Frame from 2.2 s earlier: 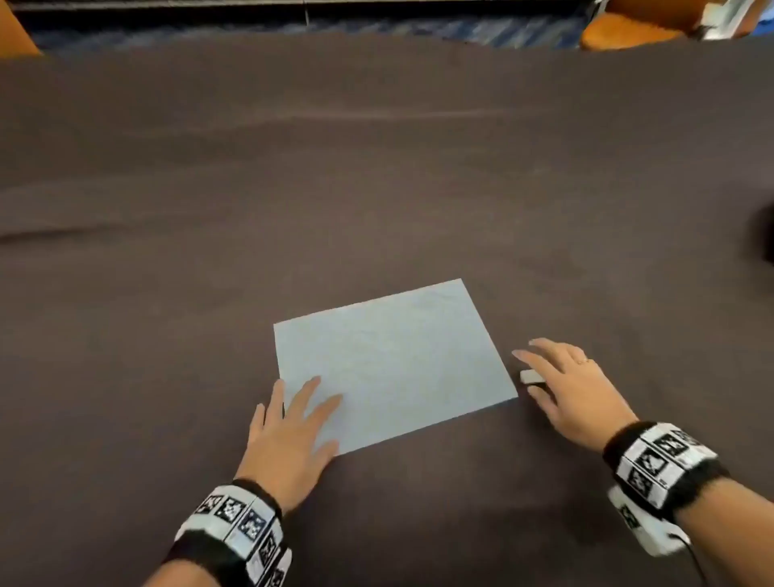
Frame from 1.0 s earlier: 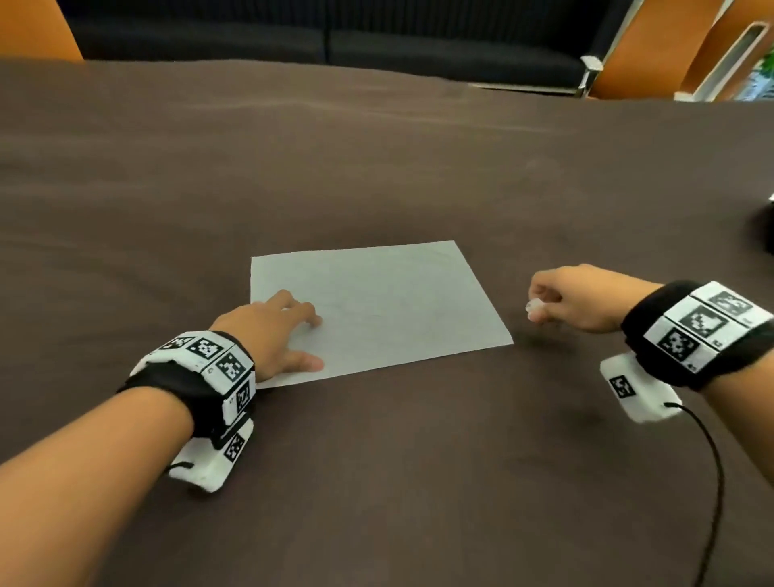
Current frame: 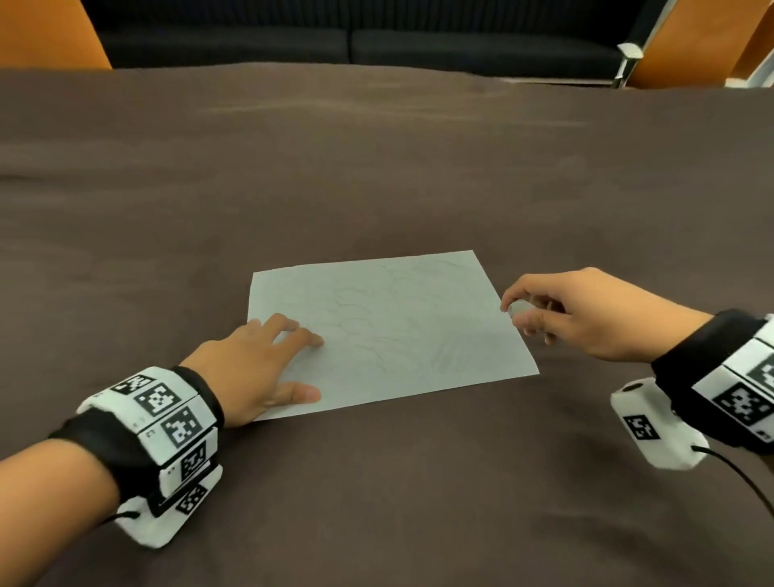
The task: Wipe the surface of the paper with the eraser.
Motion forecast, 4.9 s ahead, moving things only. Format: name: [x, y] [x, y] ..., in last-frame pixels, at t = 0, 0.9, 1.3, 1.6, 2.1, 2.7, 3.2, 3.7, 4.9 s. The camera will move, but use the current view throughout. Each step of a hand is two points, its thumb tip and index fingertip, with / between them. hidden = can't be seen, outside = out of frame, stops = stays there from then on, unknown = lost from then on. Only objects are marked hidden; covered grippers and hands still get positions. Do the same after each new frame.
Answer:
small white eraser: [521, 310] [505, 390] [479, 362] [484, 378] [436, 367] [426, 383] [424, 386] [423, 380] [422, 374]
white sheet of paper: [380, 329] [321, 440] [260, 480] stops
left hand: [323, 388]/[325, 337] [241, 521]/[277, 440] [450, 474]/[429, 368] [418, 517]/[405, 388] [409, 489]/[388, 365] stops
right hand: [512, 315]/[500, 312] [488, 388]/[485, 393] [461, 360]/[465, 370] [478, 381]/[467, 381] [426, 374]/[429, 370] [420, 386]/[421, 387] [421, 389]/[425, 390] [421, 384]/[430, 385] [422, 383]/[420, 383]

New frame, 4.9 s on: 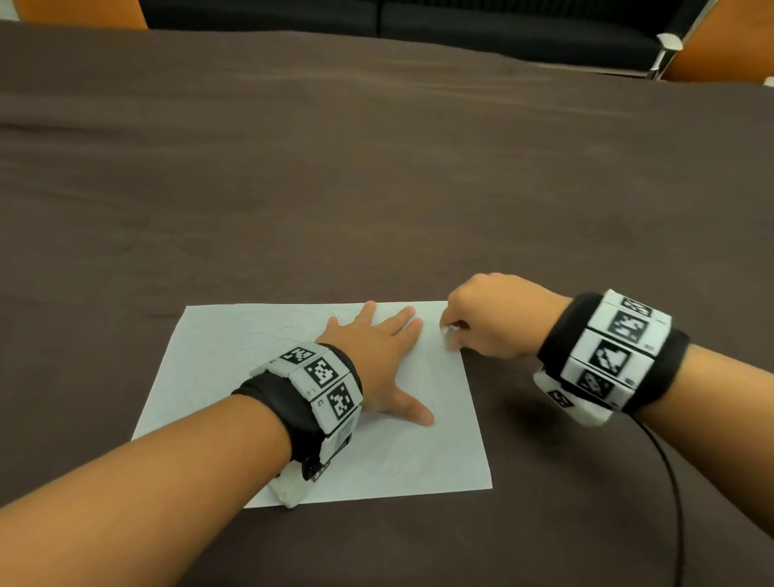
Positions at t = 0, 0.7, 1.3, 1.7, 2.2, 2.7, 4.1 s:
small white eraser: [449, 329] [446, 309] [450, 310] [459, 354] [460, 384] [461, 377] [466, 407]
left hand: [433, 422]/[419, 318] [433, 422]/[419, 318] [434, 422]/[419, 319] [434, 422]/[420, 318] [434, 422]/[420, 317] [434, 421]/[419, 318] [436, 456]/[425, 341]
right hand: [449, 336]/[446, 337] [443, 319]/[437, 314] [450, 318]/[454, 321] [458, 358]/[469, 360] [453, 381]/[468, 386] [455, 375]/[468, 379] [463, 410]/[483, 410]

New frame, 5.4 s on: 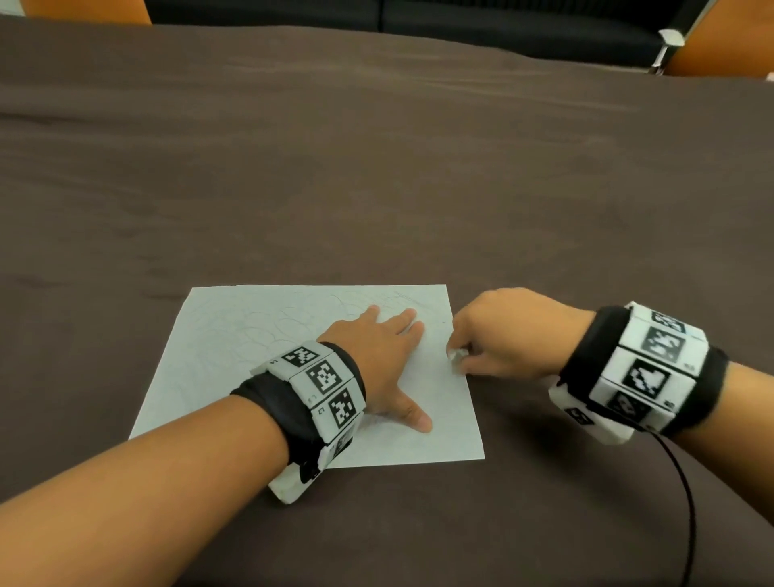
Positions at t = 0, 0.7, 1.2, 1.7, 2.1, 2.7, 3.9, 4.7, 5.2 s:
small white eraser: [457, 355] [444, 309] [440, 310] [439, 315] [435, 310] [436, 311] [438, 314] [447, 340] [450, 372]
left hand: [430, 429]/[421, 322] [421, 397]/[415, 307] stops
right hand: [453, 361]/[457, 364] [443, 314]/[450, 318] [441, 310]/[455, 316] [437, 317]/[444, 319] [437, 309]/[450, 315] [437, 311]/[445, 315] [440, 314]/[449, 320] [444, 346]/[444, 347] [444, 369]/[449, 375]

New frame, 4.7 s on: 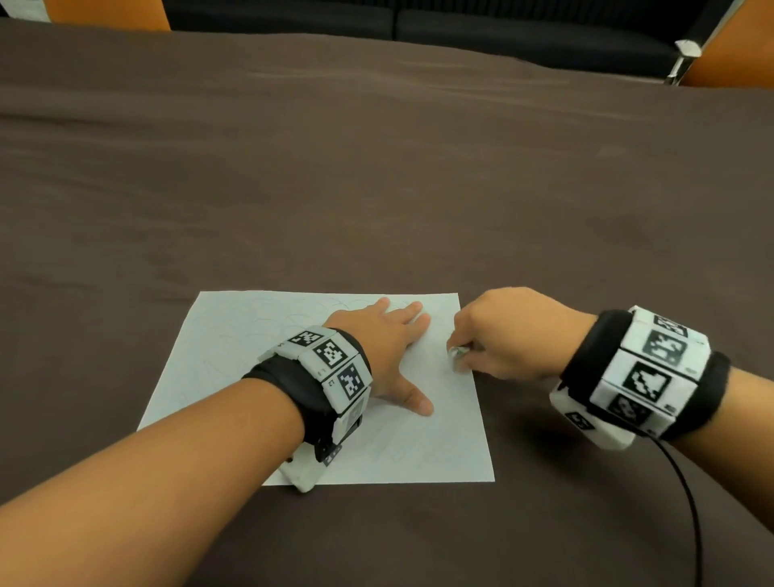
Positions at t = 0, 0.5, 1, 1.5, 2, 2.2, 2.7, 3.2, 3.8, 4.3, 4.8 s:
small white eraser: [458, 352] [461, 386] [457, 375] [456, 362] [462, 357] [467, 430] [459, 409] [459, 372] [451, 307] [444, 307] [444, 314]
right hand: [455, 359]/[455, 359] [454, 383]/[459, 389] [455, 373]/[463, 378] [456, 365]/[464, 366] [461, 364]/[472, 367] [457, 425]/[466, 430] [453, 410]/[468, 409] [456, 381]/[464, 377] [448, 317]/[451, 319] stops

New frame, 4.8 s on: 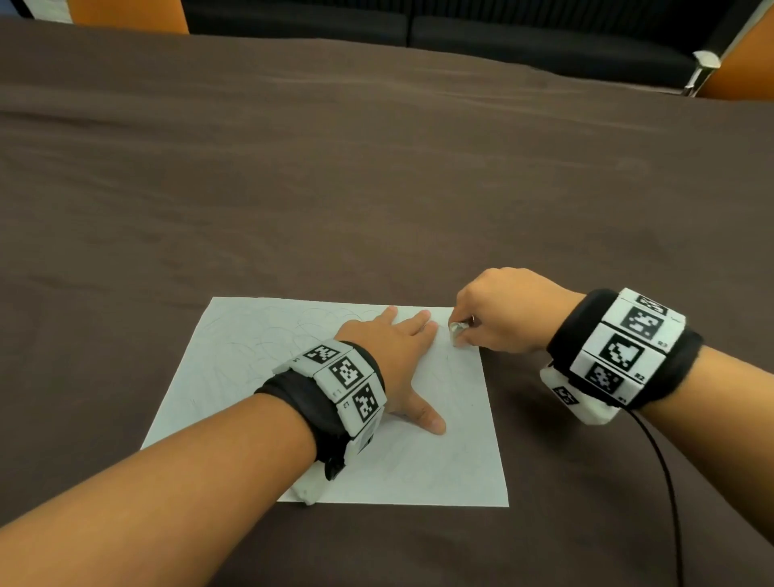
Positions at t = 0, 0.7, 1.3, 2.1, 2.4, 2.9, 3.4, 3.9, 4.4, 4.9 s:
small white eraser: [457, 328] [453, 306] [454, 301] [455, 338] [450, 308] [455, 342] [464, 366] [464, 368] [459, 339] [459, 322]
right hand: [456, 333]/[461, 334] [452, 313]/[448, 318] [456, 307]/[449, 312] [453, 335]/[462, 342] [450, 313]/[450, 321] [455, 345]/[460, 346] [464, 368]/[471, 370] [459, 367]/[468, 371] [458, 341]/[470, 347] [465, 329]/[470, 333]

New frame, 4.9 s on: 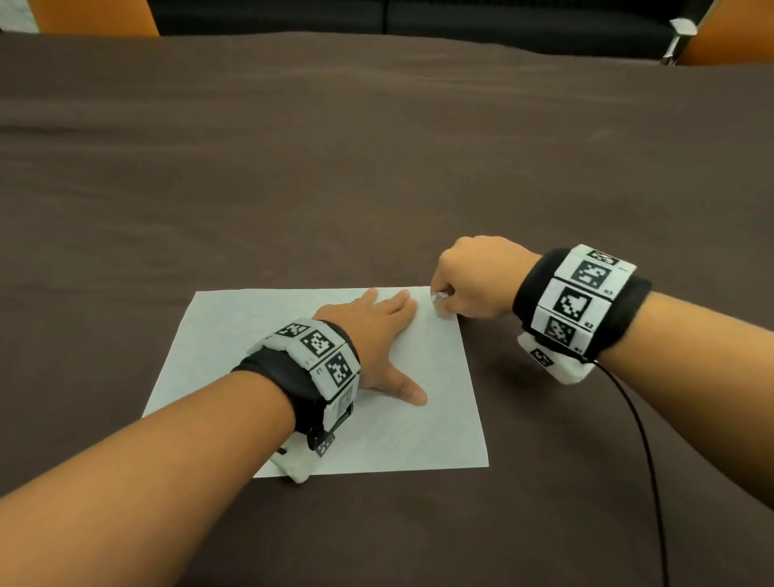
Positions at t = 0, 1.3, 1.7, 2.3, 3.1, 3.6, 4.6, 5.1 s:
small white eraser: [438, 298] [444, 347] [448, 326] [449, 358] [455, 391] [453, 340] [436, 308] [431, 295]
left hand: [426, 401]/[416, 300] [426, 402]/[416, 299] [427, 402]/[415, 299] [427, 403]/[415, 298] [427, 402]/[415, 297] [427, 401]/[416, 298] [426, 382]/[415, 296] [425, 381]/[413, 292]
right hand: [443, 304]/[450, 308] [444, 350]/[451, 352] [447, 336]/[451, 334] [445, 367]/[450, 362] [444, 396]/[442, 393] [449, 351]/[459, 349] [432, 318]/[434, 318] [429, 306]/[430, 310]

